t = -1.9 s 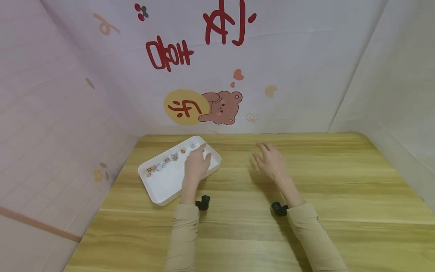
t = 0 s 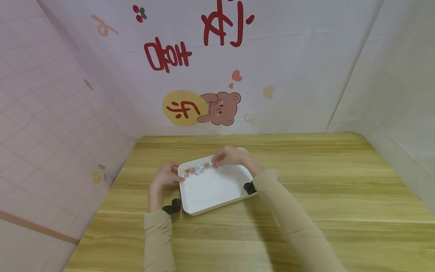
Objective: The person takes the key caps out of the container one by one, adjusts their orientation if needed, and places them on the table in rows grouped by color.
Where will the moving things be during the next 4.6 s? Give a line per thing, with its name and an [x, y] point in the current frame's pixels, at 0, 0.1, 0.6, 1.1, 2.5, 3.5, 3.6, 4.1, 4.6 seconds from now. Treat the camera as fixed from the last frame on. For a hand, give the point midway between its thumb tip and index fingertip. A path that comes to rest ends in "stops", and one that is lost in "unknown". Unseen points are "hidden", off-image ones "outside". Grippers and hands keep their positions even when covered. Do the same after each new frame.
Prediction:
peach keycap: [215, 165] [215, 165] [217, 166] [221, 153] [268, 155] stops
right hand: [215, 165] [215, 166] [216, 168] [222, 155] [268, 155] [230, 150] [226, 154] [223, 163] [222, 164]

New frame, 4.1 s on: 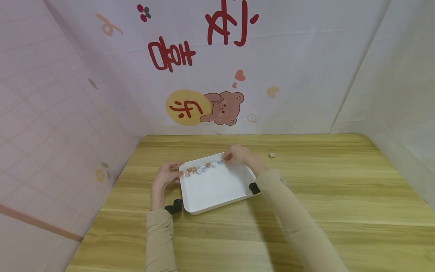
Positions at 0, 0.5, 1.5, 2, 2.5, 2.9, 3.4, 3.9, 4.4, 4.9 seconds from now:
peach keycap: [226, 160] [225, 161] [252, 144] [271, 143] [281, 153] stops
right hand: [225, 163] [225, 164] [251, 146] [270, 144] [281, 152] [279, 153] [278, 147] [242, 141] [210, 161] [210, 168]

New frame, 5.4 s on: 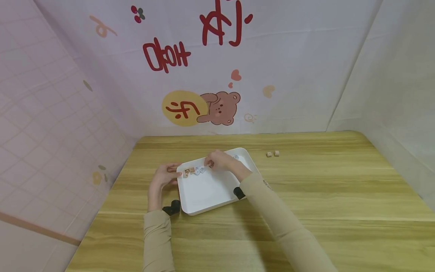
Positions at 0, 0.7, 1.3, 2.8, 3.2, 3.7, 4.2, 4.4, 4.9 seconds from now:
peach keycap: [209, 165] [216, 154] [248, 141] [283, 152] stops
right hand: [209, 167] [215, 155] [247, 142] [285, 153] [284, 148] [268, 138] [223, 144] [209, 152] [192, 168]

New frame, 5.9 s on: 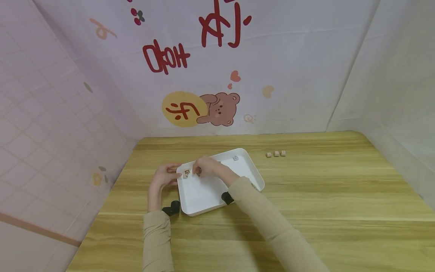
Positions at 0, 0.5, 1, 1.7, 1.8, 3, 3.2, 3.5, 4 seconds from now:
peach keycap: [195, 172] [194, 171] [192, 171] [202, 161] [204, 161] [278, 142] [289, 145] [292, 152] [291, 153]
right hand: [197, 176] [196, 175] [194, 175] [200, 160] [202, 159] [279, 142] [289, 145] [292, 151] [291, 153]

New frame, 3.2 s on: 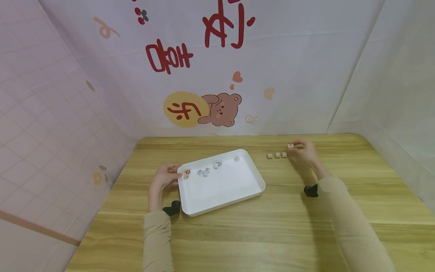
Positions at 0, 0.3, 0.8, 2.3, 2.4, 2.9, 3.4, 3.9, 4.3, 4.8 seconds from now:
peach keycap: [186, 176] [186, 176] [186, 176] [186, 176] [186, 176] [186, 176] [186, 177] [190, 177] [193, 174] [206, 162]
right hand: [290, 146] [293, 153] [292, 154] [216, 148] [208, 153] [185, 172] [185, 179] [192, 179] [193, 176] [205, 163]

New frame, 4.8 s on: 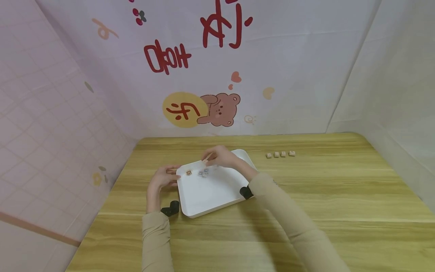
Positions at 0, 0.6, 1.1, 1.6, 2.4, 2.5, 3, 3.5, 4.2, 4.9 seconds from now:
peach keycap: [205, 162] [232, 149] [265, 142] [288, 143] [301, 153] stops
right hand: [204, 163] [232, 150] [264, 142] [288, 143] [300, 153] [300, 152] [302, 141] [257, 137] [199, 162] [192, 179]

